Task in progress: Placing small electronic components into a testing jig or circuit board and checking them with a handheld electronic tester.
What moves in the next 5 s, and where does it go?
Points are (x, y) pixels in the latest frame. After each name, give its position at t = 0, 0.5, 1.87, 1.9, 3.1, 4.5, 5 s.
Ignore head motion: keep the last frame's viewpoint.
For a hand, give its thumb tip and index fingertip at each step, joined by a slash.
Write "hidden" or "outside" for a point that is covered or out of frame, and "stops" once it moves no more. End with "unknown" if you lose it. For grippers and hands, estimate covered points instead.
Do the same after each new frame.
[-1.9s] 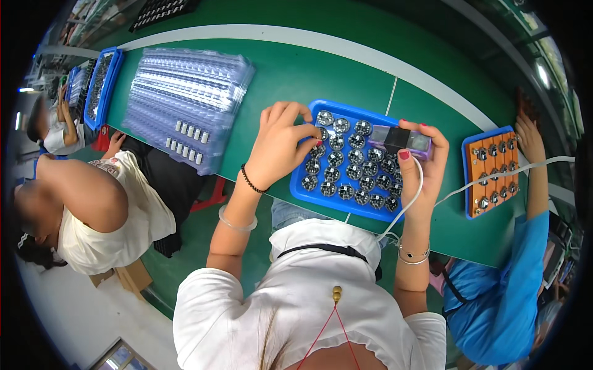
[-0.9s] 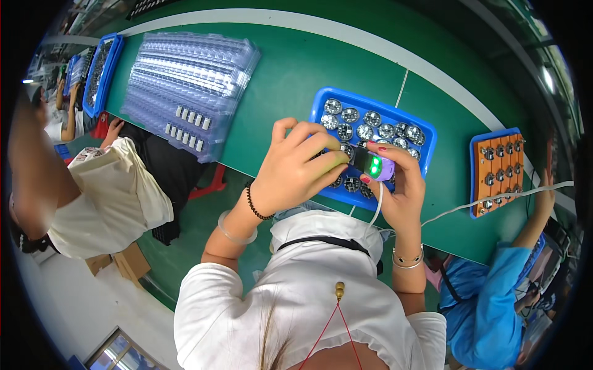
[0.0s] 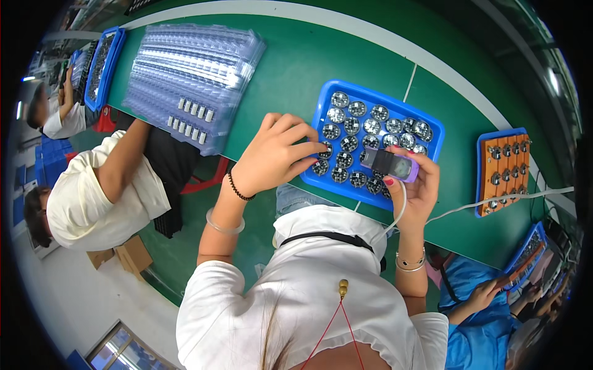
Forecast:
purple handheld tester with white cable: (391, 165) (356, 187) (389, 161) (390, 160) (393, 164) (471, 168) (399, 204)
small round circuit component: (321, 166) (321, 166) (321, 166) (321, 166) (321, 166) (322, 168) (375, 188)
left hand: (314, 163)/(323, 149) (316, 160)/(326, 153) (351, 163)/(375, 141) (354, 162)/(377, 140) (320, 162)/(322, 153) (316, 177)/(315, 172) (366, 207)/(367, 198)
right hand: (382, 179)/(408, 154) (352, 199)/(353, 171) (373, 178)/(395, 142) (374, 177)/(397, 142) (386, 182)/(412, 152) (465, 149)/(473, 145) (377, 201)/(413, 197)

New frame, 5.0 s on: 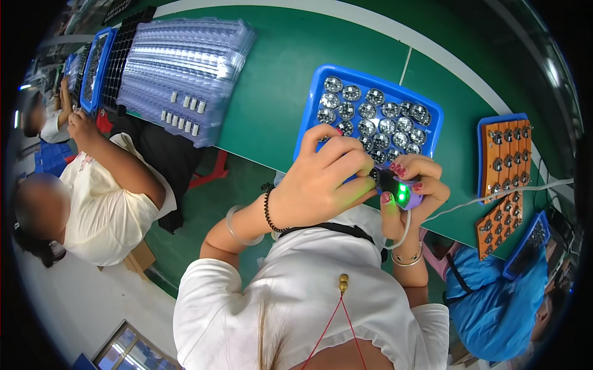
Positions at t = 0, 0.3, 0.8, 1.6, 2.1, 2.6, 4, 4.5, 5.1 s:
purple handheld tester with white cable: (399, 191) (416, 182) (446, 187) (462, 234) (469, 216) (476, 206) (444, 152) (424, 173) (453, 160)
blue tray of round components: (371, 130) (371, 130) (364, 134) (373, 2) outside stops
orange jig board: (507, 158) (507, 158) (507, 158) (507, 158) (507, 158) (504, 154) (351, 121) (353, 126) (361, 146)
small round circuit component: (374, 176) (344, 165) (315, 153) hidden hidden hidden hidden hidden hidden
left hand: (366, 195)/(366, 185) (339, 185)/(339, 175) (299, 149)/(293, 138) (341, 2)/(339, 5) (410, 13)/outside (481, 117)/(477, 118) (320, 169)/(325, 164) (302, 101)/(301, 89) (316, 124)/(312, 95)
right hand: (377, 189)/(413, 185) (403, 184)/(438, 179) (440, 183)/(465, 172) (478, 220)/(481, 215) (484, 200)/(487, 193) (484, 190)/(489, 185) (430, 146)/(433, 121) (413, 164)/(424, 136) (456, 155)/(472, 135)

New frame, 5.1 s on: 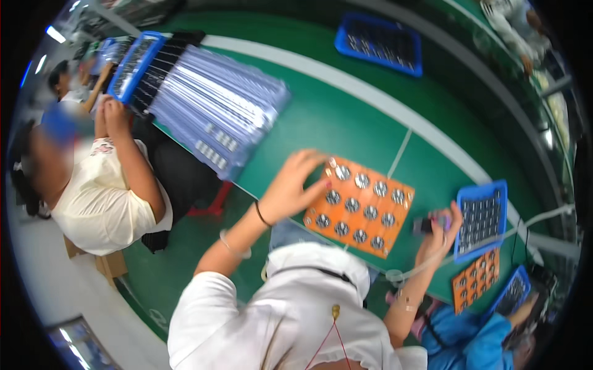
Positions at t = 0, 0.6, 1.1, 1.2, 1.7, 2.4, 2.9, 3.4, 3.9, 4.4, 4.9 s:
purple handheld tester with white cable: (433, 224) (427, 224) (398, 218) (407, 213) (413, 213) (424, 212) (411, 215) (432, 217) (422, 217) (417, 234) (405, 235)
small round circuit component: hidden (347, 180) (375, 207) (363, 195) hidden hidden (344, 173) stops
small round circuit component: (383, 186) (383, 186) (383, 186) (383, 186) (383, 186) (383, 186) (393, 200) hidden hidden hidden (370, 190)
small round circuit component: (396, 198) (396, 198) (396, 198) (396, 198) (396, 198) (396, 198) (396, 198) (396, 197) (406, 204) (402, 200) (398, 196)
left hand: (325, 184)/(327, 159) (343, 188)/(352, 174) (368, 219)/(383, 199) (358, 205)/(371, 188) (358, 190)/(367, 176) (361, 193)/(374, 177) (385, 210)/(394, 194) (388, 206)/(397, 190) (400, 210)/(411, 197) (388, 218)/(409, 197) (384, 232)/(405, 210)
right hand: (436, 219)/(452, 203) (415, 228)/(436, 213) (379, 226)/(402, 204) (388, 223)/(412, 203) (399, 219)/(421, 201) (410, 217)/(434, 204) (397, 218)/(418, 200) (421, 221)/(444, 208) (409, 220)/(433, 200) (405, 240)/(429, 220) (394, 241)/(413, 220)

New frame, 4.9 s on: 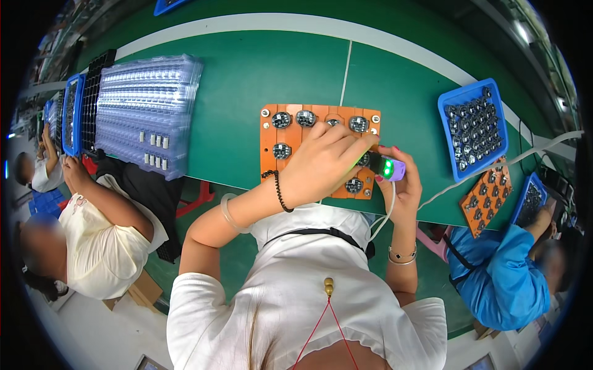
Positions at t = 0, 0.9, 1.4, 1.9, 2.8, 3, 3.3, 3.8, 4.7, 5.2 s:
purple handheld tester with white cable: (385, 166) (380, 175) (412, 168) (366, 174) (359, 173) (351, 181) (353, 178) (364, 183) (369, 185) (354, 202)
small round circuit component: hidden (347, 162) (333, 155) stops
small round circuit component: hidden hidden hidden (318, 159) (304, 152) stops
small round circuit component: (282, 151) (282, 151) hidden hidden (286, 154) (315, 170) (313, 170) (278, 151) stops
small round circuit component: (305, 182) (305, 182) (305, 182) (305, 182) (305, 182) (305, 182) (305, 182) (305, 182) (305, 182) (324, 188)
left hand: (358, 171)/(372, 138) (340, 172)/(352, 145) (327, 168)/(337, 143) (311, 169)/(313, 149) (281, 165)/(269, 150) (308, 181)/(296, 165) (308, 181)/(300, 165) (281, 192)/(269, 182) (284, 192)/(279, 175) (317, 201)/(316, 185)
right hand: (374, 177)/(390, 146) (367, 184)/(386, 156) (397, 181)/(426, 151) (354, 182)/(369, 154) (346, 184)/(364, 155) (338, 185)/(350, 160) (339, 187)/(347, 163) (347, 192)/(369, 165) (355, 196)/(378, 166) (344, 203)/(348, 184)

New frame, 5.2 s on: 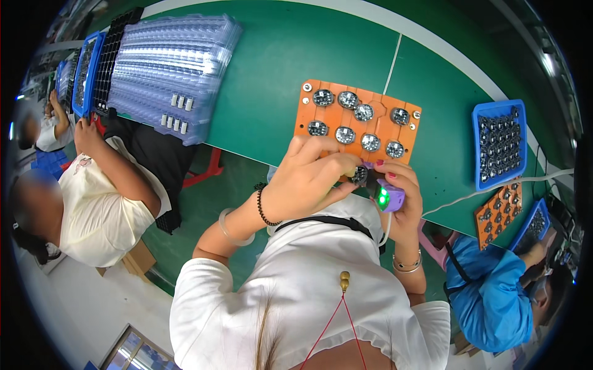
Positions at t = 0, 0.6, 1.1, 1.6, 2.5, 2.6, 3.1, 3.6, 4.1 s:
purple handheld tester with white cable: (385, 193) (426, 181) (407, 194) (428, 188) (427, 182) (439, 175) (414, 178) (432, 152) (481, 199)
orange jig board: (357, 136) (357, 136) (357, 136) (357, 136) (357, 136) (357, 136) (357, 132) (371, 91) (392, 19)
small round circuit component: (362, 171) (362, 172) (382, 179) hidden hidden hidden hidden hidden hidden
left hand: (346, 187)/(351, 170) (346, 183)/(356, 165) (371, 188)/(378, 172) (362, 180)/(373, 167) (373, 177)/(382, 166) (373, 176)/(382, 166) (337, 177)/(323, 136) (359, 139)/(337, 91) (391, 48)/outside
right hand: (372, 193)/(383, 174) (411, 190)/(438, 167) (390, 198)/(411, 178) (415, 197)/(439, 174) (416, 189)/(438, 165) (431, 184)/(452, 162) (417, 185)/(420, 154) (432, 157)/(438, 131) (487, 190)/(493, 184)

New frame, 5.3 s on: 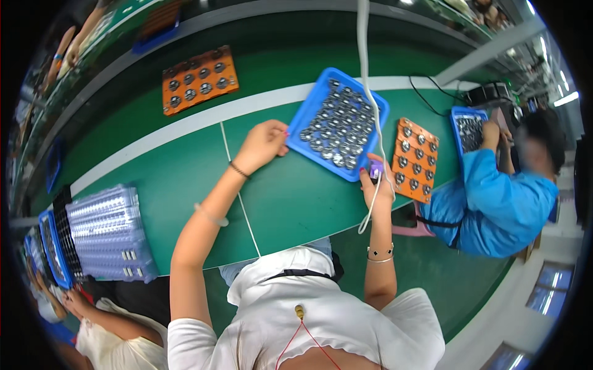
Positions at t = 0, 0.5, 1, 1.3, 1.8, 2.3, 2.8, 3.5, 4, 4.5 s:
purple handheld tester with white cable: (375, 171) (445, 196) (434, 209) (433, 214) (427, 184) (289, 164) (310, 153) (299, 168) (263, 185) (269, 194)
orange jig board: (414, 160) (414, 160) (419, 168) (423, 168) (374, 149) (230, 205) (251, 206) (251, 211) stops
small round circuit component: hidden hidden hidden hidden hidden (198, 176) (220, 191) (220, 195) (229, 206) (228, 204)
left hand: (285, 135)/(287, 132) (392, 168)/(398, 154) (417, 141)/(412, 126) (427, 134)/(416, 120) (346, 107)/(342, 104) (190, 230)/(190, 226) (231, 251)/(226, 246) (226, 206)/(221, 194) (236, 216)/(226, 192) (234, 216)/(229, 190)
right hand: (363, 172)/(369, 159) (441, 190)/(449, 190) (435, 195)/(433, 194) (440, 199)/(436, 196) (422, 174)/(419, 170) (273, 168)/(278, 162) (296, 158)/(298, 148) (304, 161)/(292, 141) (254, 207)/(252, 172) (254, 215)/(261, 181)

